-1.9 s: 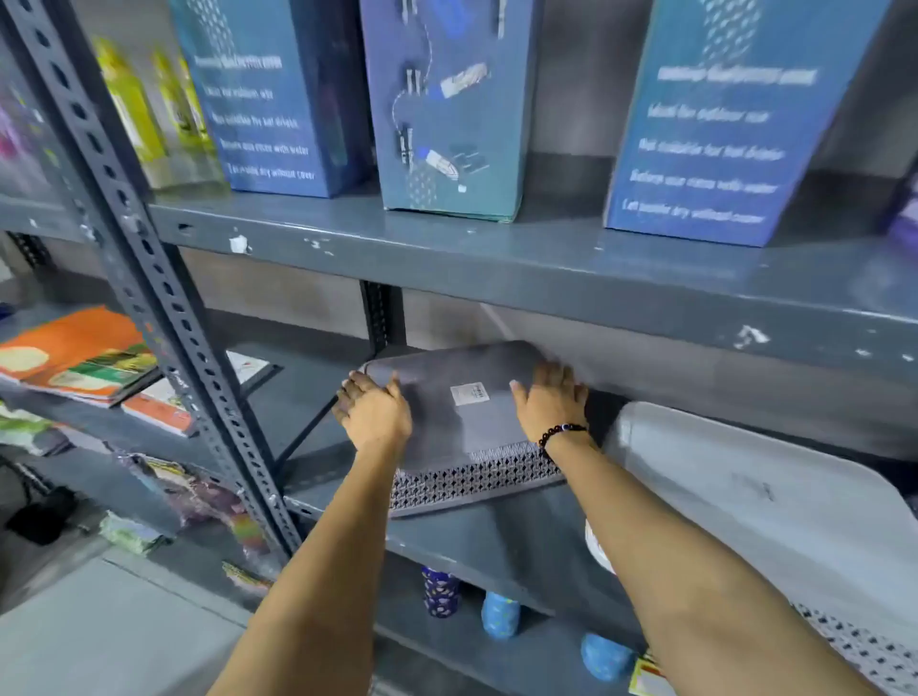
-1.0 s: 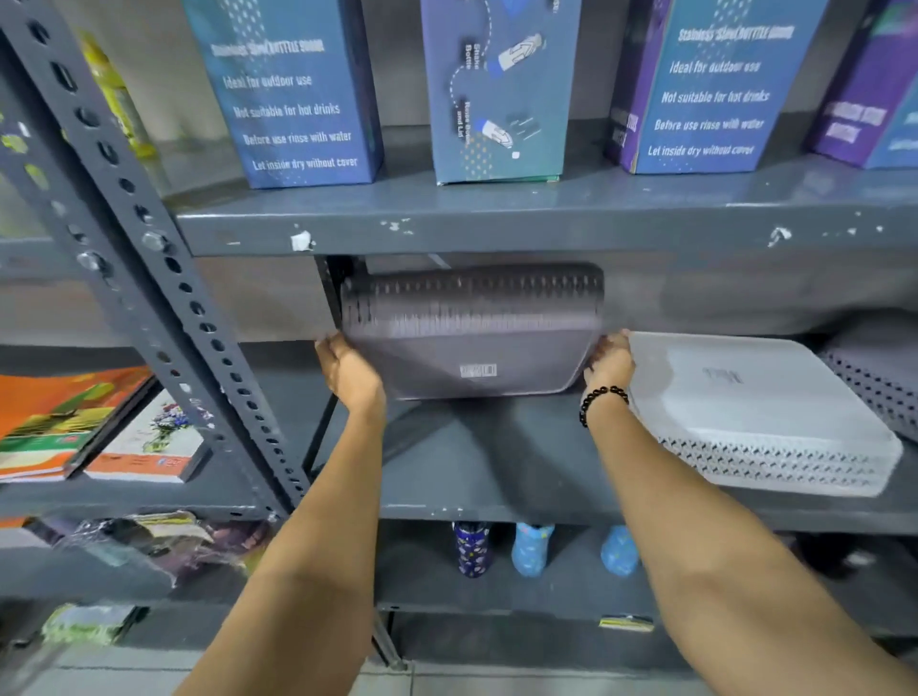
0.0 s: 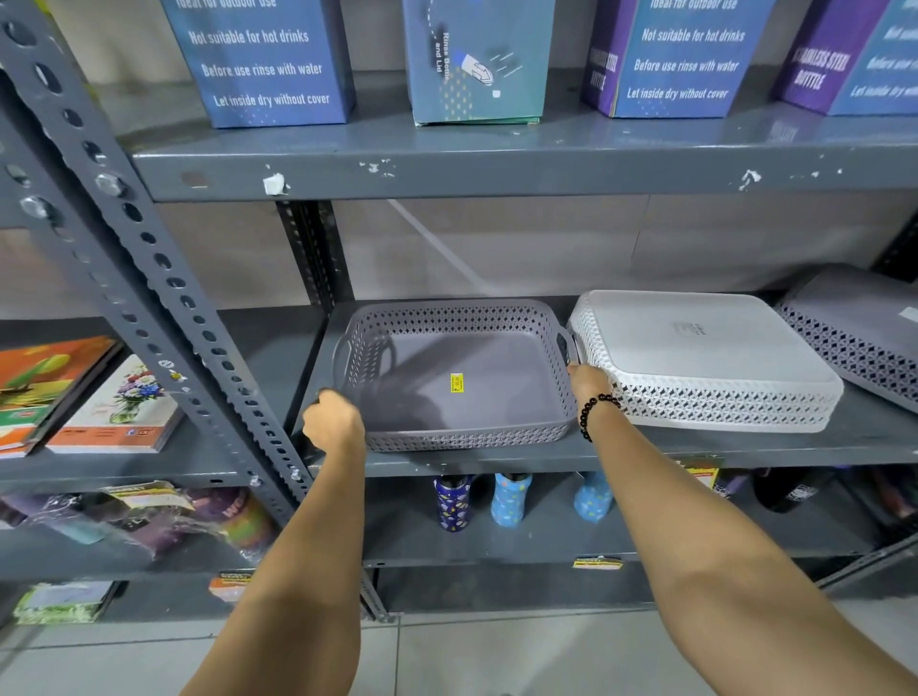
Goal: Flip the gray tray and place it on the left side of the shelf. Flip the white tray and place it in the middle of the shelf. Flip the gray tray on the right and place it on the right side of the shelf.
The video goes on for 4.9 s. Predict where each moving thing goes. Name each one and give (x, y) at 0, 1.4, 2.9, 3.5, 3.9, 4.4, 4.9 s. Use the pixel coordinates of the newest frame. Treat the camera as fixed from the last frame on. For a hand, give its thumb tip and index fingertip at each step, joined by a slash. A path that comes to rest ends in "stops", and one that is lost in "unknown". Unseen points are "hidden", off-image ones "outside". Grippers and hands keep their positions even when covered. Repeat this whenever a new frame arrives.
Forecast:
gray perforated plastic tray: (456, 376) (365, 373) stops
white perforated plastic tray: (701, 357) (681, 367) (700, 366) stops
gray perforated plastic tray: (865, 330) (865, 330) (865, 330) (865, 330) (865, 330) (851, 356) (821, 358)
left hand: (322, 402)/(333, 408) (606, 290)/(576, 318) (591, 381)/(602, 381) (593, 371)/(597, 368) (706, 318)/(705, 331) (870, 268)/(838, 269) (869, 266)/(803, 283)
right hand: (574, 369)/(571, 381) (764, 295)/(774, 320) (816, 367)/(793, 370) (816, 371)/(791, 367) (901, 344)/(876, 342) outside outside

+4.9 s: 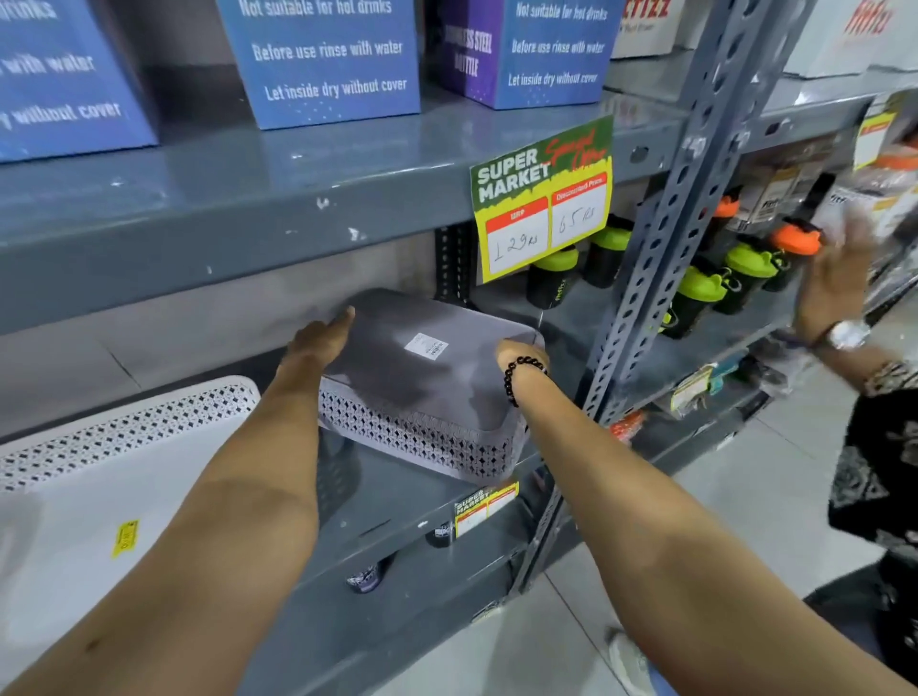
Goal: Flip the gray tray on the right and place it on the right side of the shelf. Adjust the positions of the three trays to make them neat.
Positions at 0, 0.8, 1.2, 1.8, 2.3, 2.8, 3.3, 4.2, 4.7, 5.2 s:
white perforated plastic tray: (115, 524) (115, 524) (115, 524) (115, 524) (66, 563) (112, 537) (106, 538) (104, 536) (107, 533) (104, 542)
gray perforated plastic tray: (423, 380) (423, 379) (424, 411) (419, 408) (412, 409) stops
left hand: (351, 307)/(321, 332) (280, 364)/(286, 384) (280, 439)/(259, 438) (283, 454)/(273, 430) (225, 443)/(191, 441) outside outside outside outside outside
right hand: (505, 341)/(530, 345) (569, 309)/(552, 335) (570, 376)/(555, 380) (536, 392)/(537, 394) (499, 398)/(538, 366) (237, 496)/(290, 422) (279, 454)/(269, 412) (273, 449)/(266, 401) (285, 453)/(268, 398) (285, 460)/(260, 403)

